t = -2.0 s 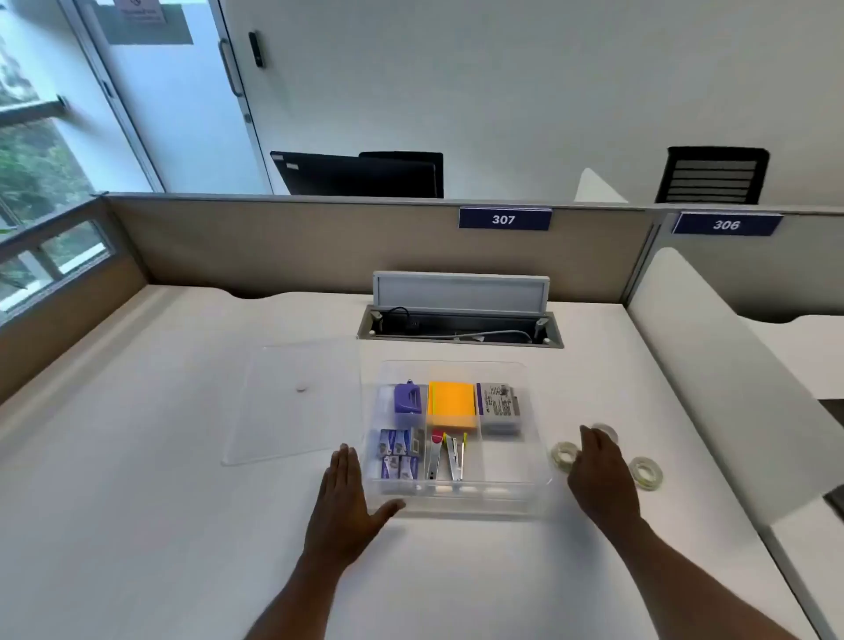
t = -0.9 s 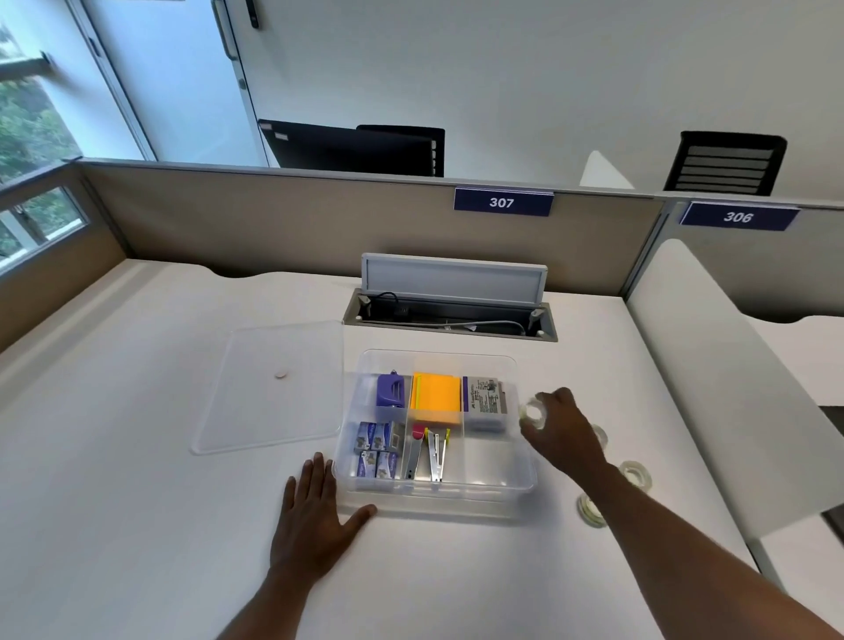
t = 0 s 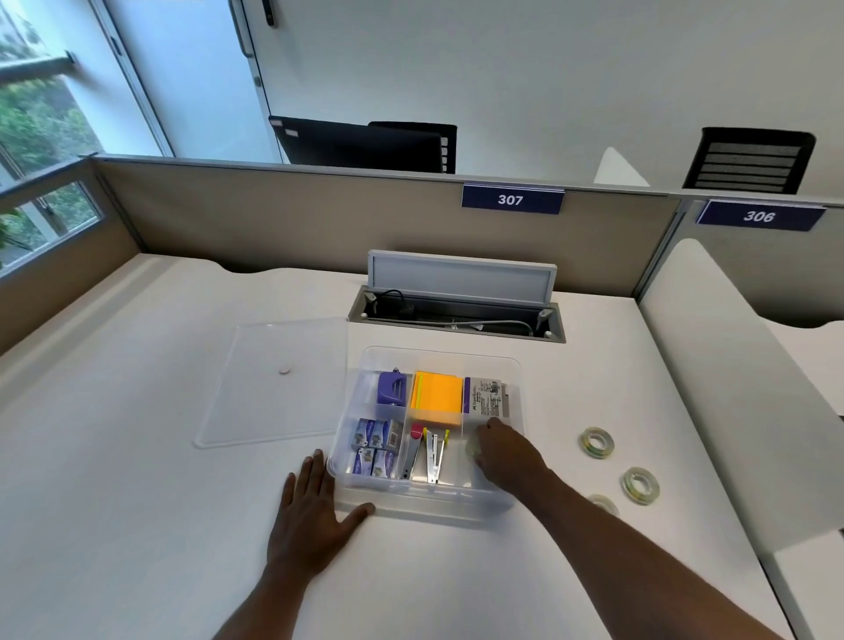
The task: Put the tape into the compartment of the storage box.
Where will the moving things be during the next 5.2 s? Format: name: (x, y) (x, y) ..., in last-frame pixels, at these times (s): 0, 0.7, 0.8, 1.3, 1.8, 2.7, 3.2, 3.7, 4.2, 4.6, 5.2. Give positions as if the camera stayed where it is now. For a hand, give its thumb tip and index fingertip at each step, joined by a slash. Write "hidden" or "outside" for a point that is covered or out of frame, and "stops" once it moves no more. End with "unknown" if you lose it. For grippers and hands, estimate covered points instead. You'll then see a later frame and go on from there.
small clear tape roll: (596, 442) (558, 412) (553, 408) (528, 390) (475, 440) (482, 467) stops
small clear tape roll: (640, 486) (640, 486) (640, 486) (640, 486) (640, 486) (590, 444) (566, 423) (481, 443) (501, 455) stops
small clear tape roll: (601, 508) (601, 508) (601, 508) (601, 508) (601, 508) (601, 508) (601, 508) (601, 508) (601, 508) (601, 508) (566, 451)
right hand: (474, 447)/(479, 435) (578, 449)/(585, 428) (580, 455)/(580, 444) (529, 401)/(525, 383) (479, 446)/(470, 423) (605, 461)/(620, 456) (566, 433)/(564, 414) (484, 454)/(471, 433) (529, 415)/(525, 399) (571, 480)/(581, 477) (575, 451)/(570, 440)

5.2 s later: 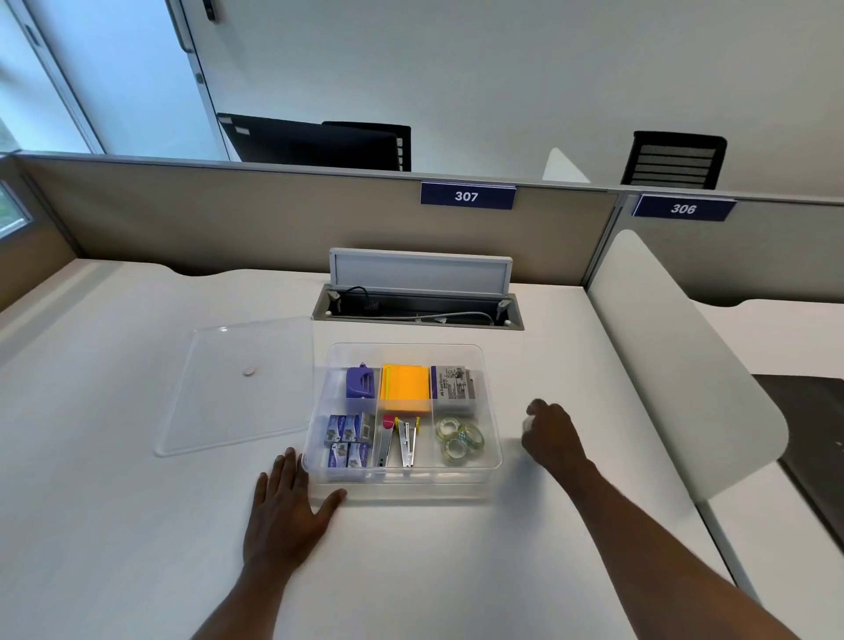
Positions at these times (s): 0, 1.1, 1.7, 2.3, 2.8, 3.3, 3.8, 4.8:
small clear tape roll: (529, 424) (450, 424) (441, 428) hidden hidden hidden hidden hidden
right hand: (537, 426)/(533, 416) (464, 428)/(451, 417) (460, 445)/(447, 427) (459, 441)/(444, 437) (458, 434)/(448, 436) (456, 437)/(442, 424) (455, 427)/(455, 418) (449, 430)/(448, 418)

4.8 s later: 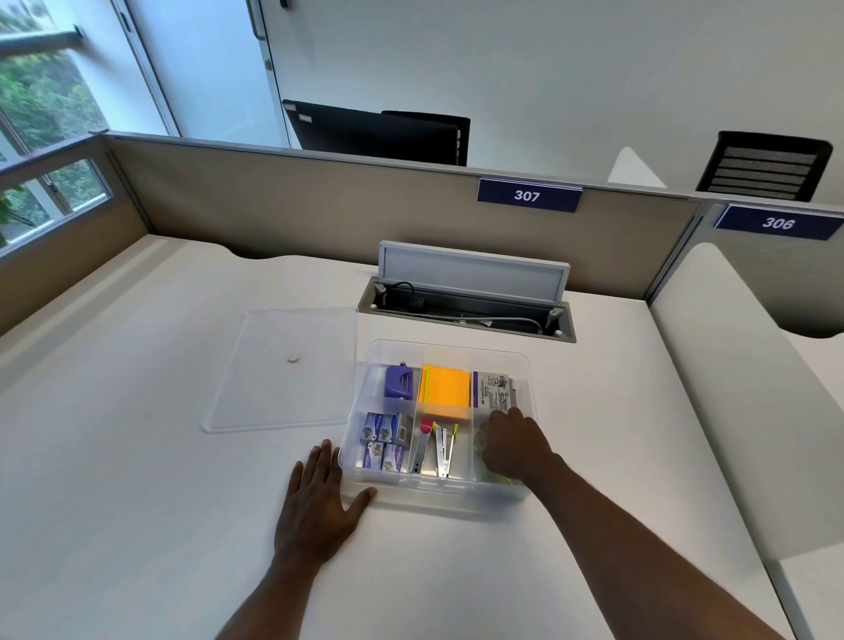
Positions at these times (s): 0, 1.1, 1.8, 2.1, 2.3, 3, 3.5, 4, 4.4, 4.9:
right hand: (488, 443)/(489, 430) (498, 448)/(498, 431) (474, 443)/(485, 423) (474, 445)/(488, 421) (475, 443)/(489, 422) (470, 445)/(489, 423) (472, 440)/(492, 424) (467, 445)/(491, 425) (468, 451)/(494, 426) (485, 472)/(490, 449)

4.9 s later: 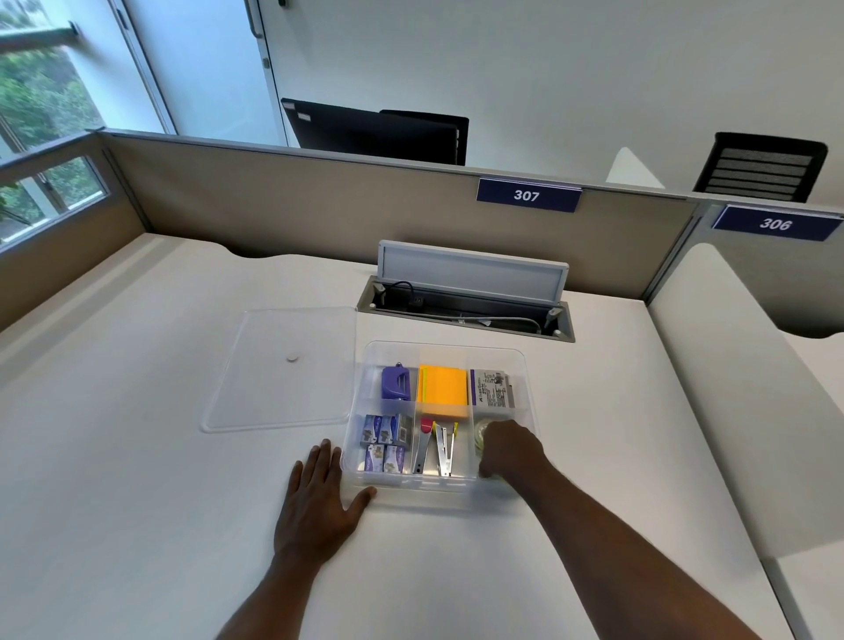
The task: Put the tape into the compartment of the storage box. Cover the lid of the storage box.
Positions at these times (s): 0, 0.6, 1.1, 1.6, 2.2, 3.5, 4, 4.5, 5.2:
left hand: (369, 487)/(335, 444) (369, 486)/(334, 444) (368, 488)/(334, 444) (368, 488)/(334, 445) (369, 487)/(333, 444) (286, 460)/(282, 444) (289, 462)/(283, 443) (277, 452)/(275, 435) (232, 392)/(210, 388)
right hand: (485, 471)/(489, 448) (492, 463)/(492, 449) (485, 449)/(491, 441) (496, 450)/(501, 440) (495, 452)/(499, 443) (487, 394)/(490, 398) (494, 442)/(497, 444) (442, 373)/(445, 367) (305, 394)/(333, 387)

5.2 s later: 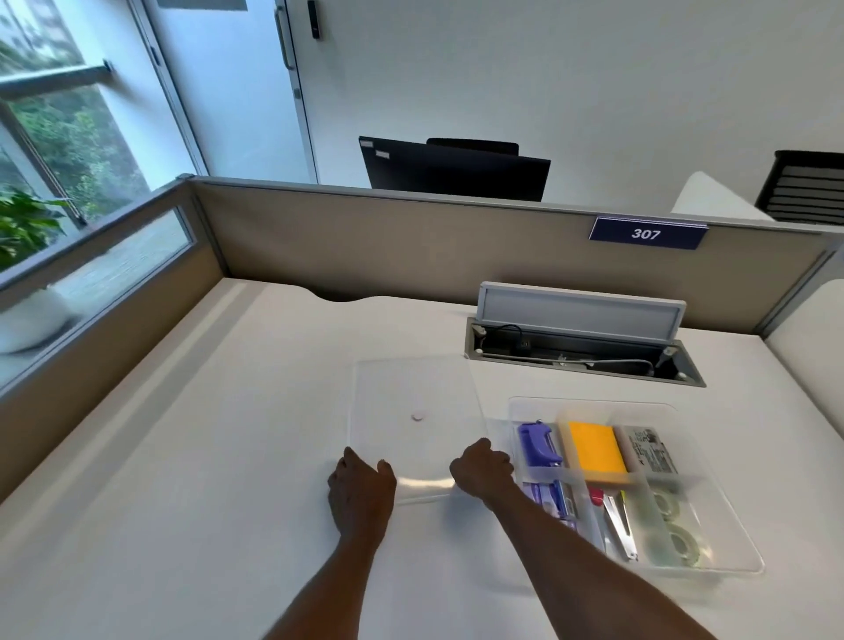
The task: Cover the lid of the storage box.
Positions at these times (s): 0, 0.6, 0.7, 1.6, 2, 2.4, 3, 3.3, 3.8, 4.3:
clear plastic box lid: (417, 426) (403, 383) (411, 357) (609, 424) (609, 463) (613, 475) (609, 477) (608, 478) (608, 475) (601, 477)
left hand: (380, 464)/(350, 459) (345, 418)/(348, 426) (351, 390)/(354, 390) (537, 398)/(498, 411) (521, 463)/(502, 452) (522, 486)/(529, 482) (531, 474)/(514, 448) (527, 478)/(515, 448) (513, 420)/(492, 421) (522, 391)/(515, 387)
right hand: (460, 465)/(478, 452) (486, 395)/(480, 395) (506, 391)/(501, 388) (704, 436)/(690, 416) (701, 447)/(701, 434) (708, 465)/(709, 448) (707, 473)/(714, 448) (706, 474)/(715, 450) (714, 433)/(717, 438) (681, 410)/(672, 406)

